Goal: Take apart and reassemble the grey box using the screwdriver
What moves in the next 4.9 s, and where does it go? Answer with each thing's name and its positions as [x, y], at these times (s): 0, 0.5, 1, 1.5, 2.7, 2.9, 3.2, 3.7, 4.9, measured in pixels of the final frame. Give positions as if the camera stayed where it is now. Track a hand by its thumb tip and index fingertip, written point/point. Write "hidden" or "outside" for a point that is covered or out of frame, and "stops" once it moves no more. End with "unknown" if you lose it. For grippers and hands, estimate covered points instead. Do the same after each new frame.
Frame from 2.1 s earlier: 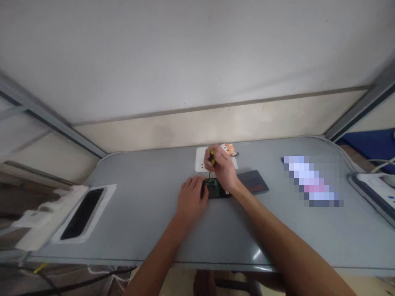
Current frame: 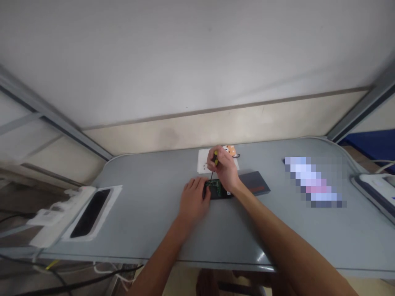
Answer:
black and yellow screwdriver: [215, 160] [215, 161] [215, 161] [215, 161] [248, 147] [251, 146] [257, 144] [275, 151] [245, 161]
green circuit board: [218, 189] [218, 189] [218, 189] [218, 189] [218, 189] [218, 189] [221, 186] [229, 196] [229, 208]
dark grey box base tray: [217, 192] [217, 191] [217, 191] [217, 191] [216, 190] [216, 190] [218, 189] [224, 184] [216, 184]
grey box lid with red lettering: [254, 183] [254, 183] [254, 183] [254, 183] [254, 183] [254, 183] [254, 183] [254, 183] [244, 184]
left hand: [207, 188]/[210, 183] [207, 187]/[209, 183] [207, 187]/[209, 182] [207, 187]/[209, 182] [221, 161]/[222, 162] [221, 171]/[222, 163] [225, 197]/[224, 176] [232, 208]/[232, 185] [203, 179]/[204, 179]
right hand: [217, 148]/[213, 159] [217, 148]/[213, 159] [217, 148]/[213, 160] [217, 149]/[212, 160] [263, 130]/[252, 140] [266, 129]/[256, 139] [275, 126]/[261, 138] [285, 128]/[272, 140] [239, 174]/[239, 164]

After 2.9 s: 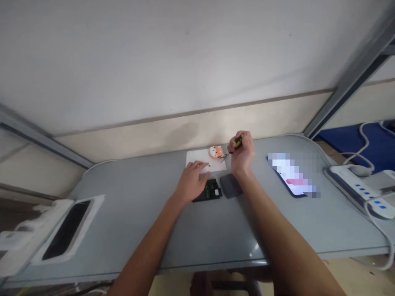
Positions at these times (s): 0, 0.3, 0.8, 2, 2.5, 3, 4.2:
black and yellow screwdriver: [235, 147] [240, 144] [255, 151] [232, 162] stops
green circuit board: [210, 189] [210, 188] [217, 197] [218, 209] stops
dark grey box base tray: [206, 193] [207, 191] [212, 185] [205, 186] stops
left hand: [209, 172]/[210, 165] [214, 198]/[212, 178] [220, 209]/[220, 186] [192, 182]/[193, 182] [189, 182]/[193, 178] stops
right hand: [247, 130]/[239, 140] [255, 128]/[244, 139] [262, 129]/[253, 141] [227, 174]/[227, 165] [227, 172]/[229, 164] [227, 172]/[230, 167] [228, 172]/[230, 168]

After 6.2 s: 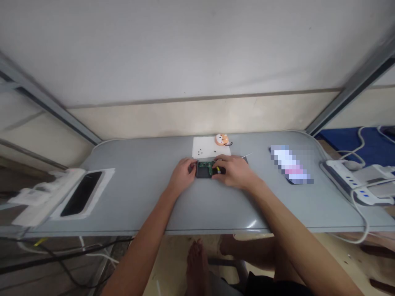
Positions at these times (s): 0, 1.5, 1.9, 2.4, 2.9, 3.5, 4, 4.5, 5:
black and yellow screwdriver: [222, 169] [230, 142] [231, 141] [235, 140] [238, 143] [235, 145] [232, 145] [231, 147] [229, 150]
left hand: [195, 166]/[199, 164] [215, 177]/[217, 162] [215, 178]/[216, 162] [216, 177]/[216, 162] [216, 177]/[216, 164] [212, 170]/[212, 163] [209, 167]/[210, 169] [209, 167]/[210, 167] [214, 175]/[216, 163]
right hand: [214, 175]/[214, 169] [232, 134]/[231, 141] [234, 132]/[233, 140] [241, 129]/[238, 139] [243, 128]/[239, 141] [239, 129]/[235, 142] [238, 129]/[233, 143] [233, 134]/[230, 141] [226, 140]/[227, 147]

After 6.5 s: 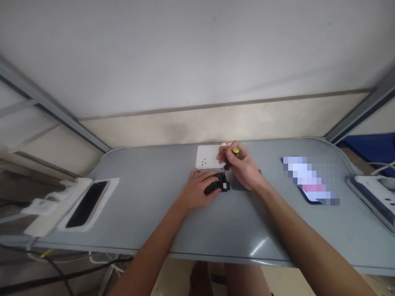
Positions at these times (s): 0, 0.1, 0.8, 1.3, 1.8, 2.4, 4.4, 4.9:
black and yellow screwdriver: [230, 161] [233, 160] [228, 162] [232, 162] [234, 159] [234, 159] [237, 153] [239, 151]
right hand: [226, 150]/[228, 156] [227, 149]/[232, 155] [230, 148]/[230, 154] [232, 145]/[231, 156] [233, 146]/[232, 160] [233, 146]/[232, 161] [247, 137]/[240, 145] [252, 134]/[242, 143]

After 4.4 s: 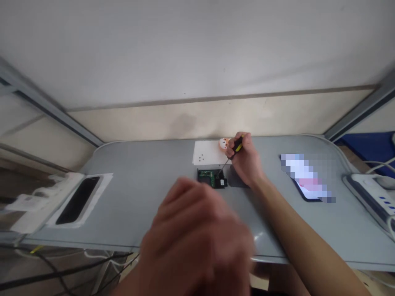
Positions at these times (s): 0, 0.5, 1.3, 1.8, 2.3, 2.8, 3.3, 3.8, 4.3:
black and yellow screwdriver: [235, 150] [237, 148] [233, 149] [231, 151] [231, 152] [229, 153] [228, 154] [228, 152] [226, 157]
right hand: [246, 133]/[238, 141] [251, 130]/[240, 140] [245, 133]/[236, 142] [243, 136]/[234, 144] [241, 137]/[233, 144] [236, 140]/[230, 147] [234, 140]/[228, 148] [235, 140]/[224, 145] [234, 140]/[225, 148]

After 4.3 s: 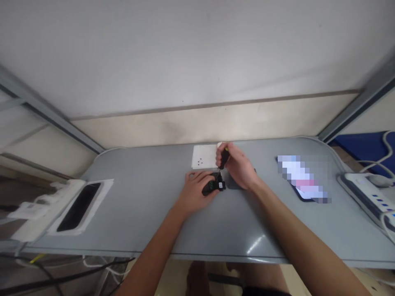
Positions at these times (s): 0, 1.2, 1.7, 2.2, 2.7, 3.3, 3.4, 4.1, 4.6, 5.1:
black and yellow screwdriver: [223, 160] [231, 155] [225, 158] [226, 161] [231, 158] [229, 156] [225, 160] [227, 157] [232, 159] [235, 156]
right hand: [230, 144]/[222, 152] [238, 139]/[226, 148] [234, 142]/[226, 149] [227, 149]/[229, 153] [227, 145]/[229, 153] [235, 140]/[223, 147] [229, 143]/[225, 148] [235, 140]/[227, 149] [225, 146]/[226, 155] [237, 140]/[237, 154]

